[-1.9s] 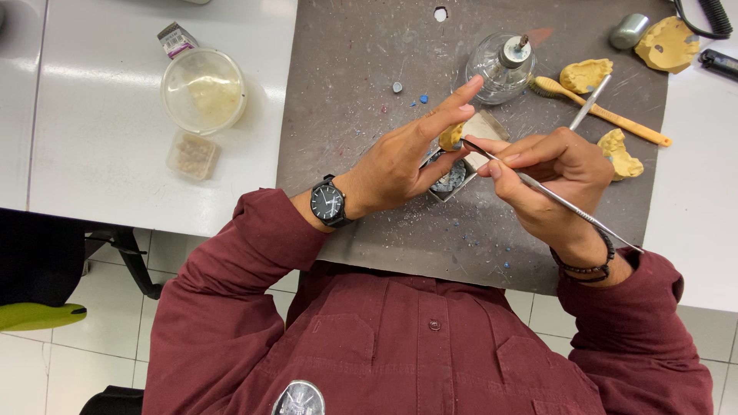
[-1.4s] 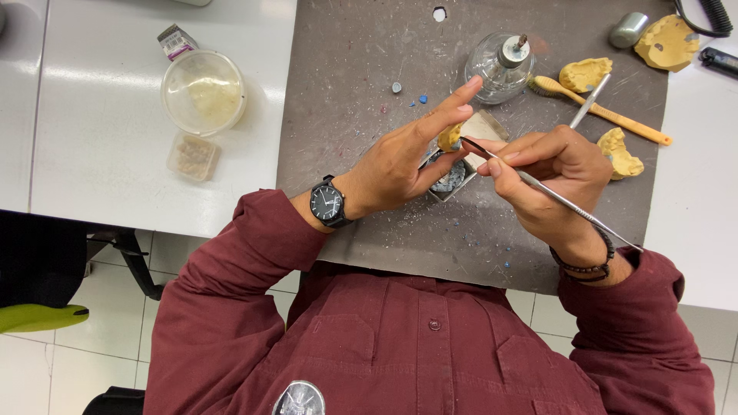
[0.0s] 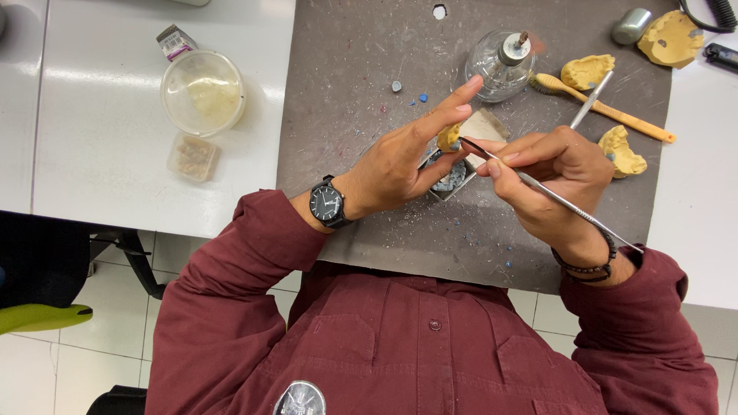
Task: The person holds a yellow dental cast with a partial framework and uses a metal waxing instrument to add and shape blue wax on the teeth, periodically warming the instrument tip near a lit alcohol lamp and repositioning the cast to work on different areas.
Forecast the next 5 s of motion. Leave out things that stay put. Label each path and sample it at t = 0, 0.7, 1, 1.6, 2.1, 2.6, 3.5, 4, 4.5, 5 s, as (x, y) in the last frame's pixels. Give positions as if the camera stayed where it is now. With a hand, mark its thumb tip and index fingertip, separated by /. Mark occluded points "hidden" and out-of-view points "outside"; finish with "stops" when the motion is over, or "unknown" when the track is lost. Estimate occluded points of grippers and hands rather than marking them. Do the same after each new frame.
yellow dental cast with blue wax: (449, 135) (446, 129) (443, 124) (444, 127) (446, 128) (446, 127) (428, 110) (430, 113) (447, 130) (450, 137)
metal waxing instrument: (550, 195) (572, 154) (565, 120) (564, 110) (562, 108) (563, 113) (509, 182) (510, 180) (557, 188) (558, 195)
left hand: (462, 160)/(464, 111) (461, 155)/(456, 103) (457, 150)/(450, 99) (460, 154)/(456, 99) (459, 155)/(456, 102) (459, 157)/(453, 107) (445, 139)/(427, 85) (447, 142)/(432, 86) (461, 157)/(457, 104) (461, 162)/(463, 112)
right hand: (495, 161)/(513, 159) (528, 113)/(546, 113) (541, 82)/(546, 72) (540, 77)/(552, 77) (540, 76)/(551, 75) (540, 77)/(551, 71) (469, 167)/(485, 169) (470, 164)/(490, 162) (502, 167)/(522, 169) (501, 163)/(520, 166)

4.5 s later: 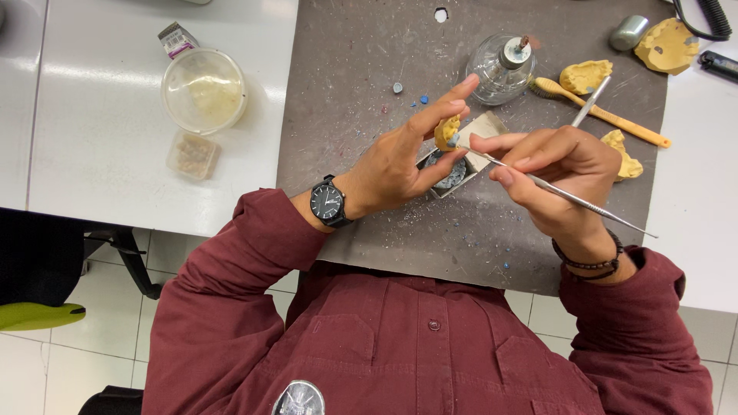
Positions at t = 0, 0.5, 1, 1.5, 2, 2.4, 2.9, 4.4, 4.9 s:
metal waxing instrument: (556, 190) (556, 197) (555, 196) (553, 196) (554, 194) (553, 194) (551, 192) (572, 187) (604, 156)
left hand: (461, 158)/(458, 106) (461, 164)/(464, 114) (460, 162)/(465, 113) (460, 162)/(465, 113) (462, 162)/(466, 110) (462, 163)/(463, 112) (462, 164)/(463, 115) (461, 159)/(459, 105) (439, 153)/(456, 97)
right hand: (502, 168)/(521, 171) (501, 164)/(520, 168) (497, 165)/(517, 168) (496, 165)/(517, 169) (502, 160)/(522, 163) (502, 162)/(520, 166) (500, 161)/(519, 161) (531, 147)/(550, 153) (574, 105)/(594, 120)

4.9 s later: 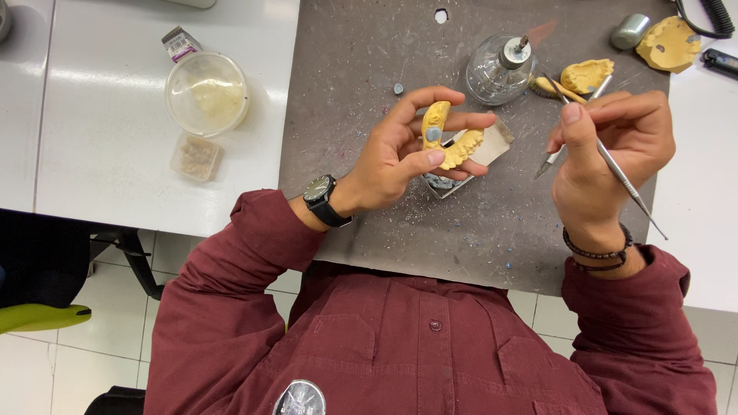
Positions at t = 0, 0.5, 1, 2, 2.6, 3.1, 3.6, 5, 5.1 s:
yellow dental cast with blue wax: (449, 138) (451, 140) (452, 123) (443, 121) (408, 92) (415, 97) (441, 125) (445, 136) (445, 137)
metal waxing instrument: (605, 156) (566, 124) (564, 110) (564, 112) (522, 186) (516, 173) (566, 172) (552, 195) (552, 196)
left hand: (440, 154)/(456, 98) (443, 157)/(458, 109) (456, 152)/(458, 84) (460, 147)/(457, 92) (431, 110)/(403, 65) (437, 116)/(412, 67) (463, 149)/(445, 97) (465, 162)/(456, 115) (464, 162)/(456, 114)
right hand: (575, 104)/(596, 120) (548, 92)/(554, 89) (548, 85)/(559, 85) (546, 84)/(554, 84) (475, 171)/(491, 172) (471, 162)/(489, 162) (519, 158)/(528, 154) (496, 167)/(521, 175) (495, 167)/(521, 175)

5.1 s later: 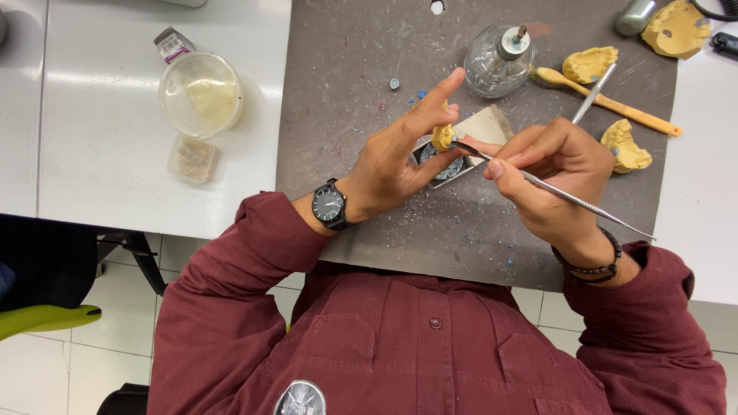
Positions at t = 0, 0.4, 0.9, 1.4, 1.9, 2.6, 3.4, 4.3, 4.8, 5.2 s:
yellow dental cast with blue wax: (443, 131) (443, 132) (443, 131) (443, 133) (442, 133) (443, 133) (442, 133) (446, 135) (449, 163) (437, 170)
metal waxing instrument: (553, 190) (553, 191) (553, 192) (553, 187) (554, 187) (554, 187) (554, 192) (599, 158) (593, 157) (580, 167)
left hand: (463, 157)/(453, 108) (463, 156)/(452, 109) (461, 156)/(454, 107) (464, 157)/(453, 108) (463, 158)/(453, 110) (462, 157)/(452, 110) (460, 159)/(452, 111) (440, 152)/(451, 90) (437, 163)/(483, 109) (436, 166)/(476, 145)
right hand: (495, 162)/(522, 170) (494, 162)/(522, 169) (494, 163)/(517, 173) (498, 159)/(523, 166) (497, 160)/(523, 167) (496, 160)/(522, 166) (495, 164)/(518, 174) (566, 120)/(582, 128) (561, 120)/(580, 126) (547, 127)/(573, 125)

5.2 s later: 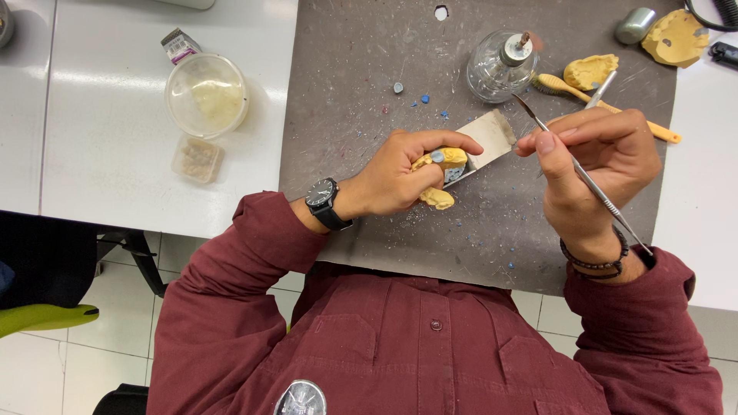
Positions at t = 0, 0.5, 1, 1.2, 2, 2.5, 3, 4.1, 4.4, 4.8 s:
yellow dental cast with blue wax: (439, 173) (439, 168) (437, 174) (435, 174) (457, 129) (450, 142) (416, 103) (438, 124) (449, 134) (453, 138)
metal waxing instrument: (581, 172) (575, 174) (554, 187) (558, 177) (559, 109) (558, 111) (554, 163) (585, 164) (561, 195) (562, 196)
left hand: (438, 169)/(478, 149) (441, 176)/(464, 156) (446, 178)/(460, 159) (449, 176)/(454, 157) (458, 159)/(456, 81) (454, 170)/(460, 90) (439, 132)/(394, 42) (453, 146)/(441, 80) (456, 155)/(466, 105) (456, 161)/(468, 110)
right hand: (548, 132)/(574, 131) (541, 134)/(567, 134) (514, 150)/(540, 139) (518, 135)/(543, 130) (543, 88)/(546, 75) (540, 90)/(543, 77) (495, 147)/(513, 150) (517, 136)/(531, 131) (505, 169)/(526, 163) (503, 162)/(524, 172)

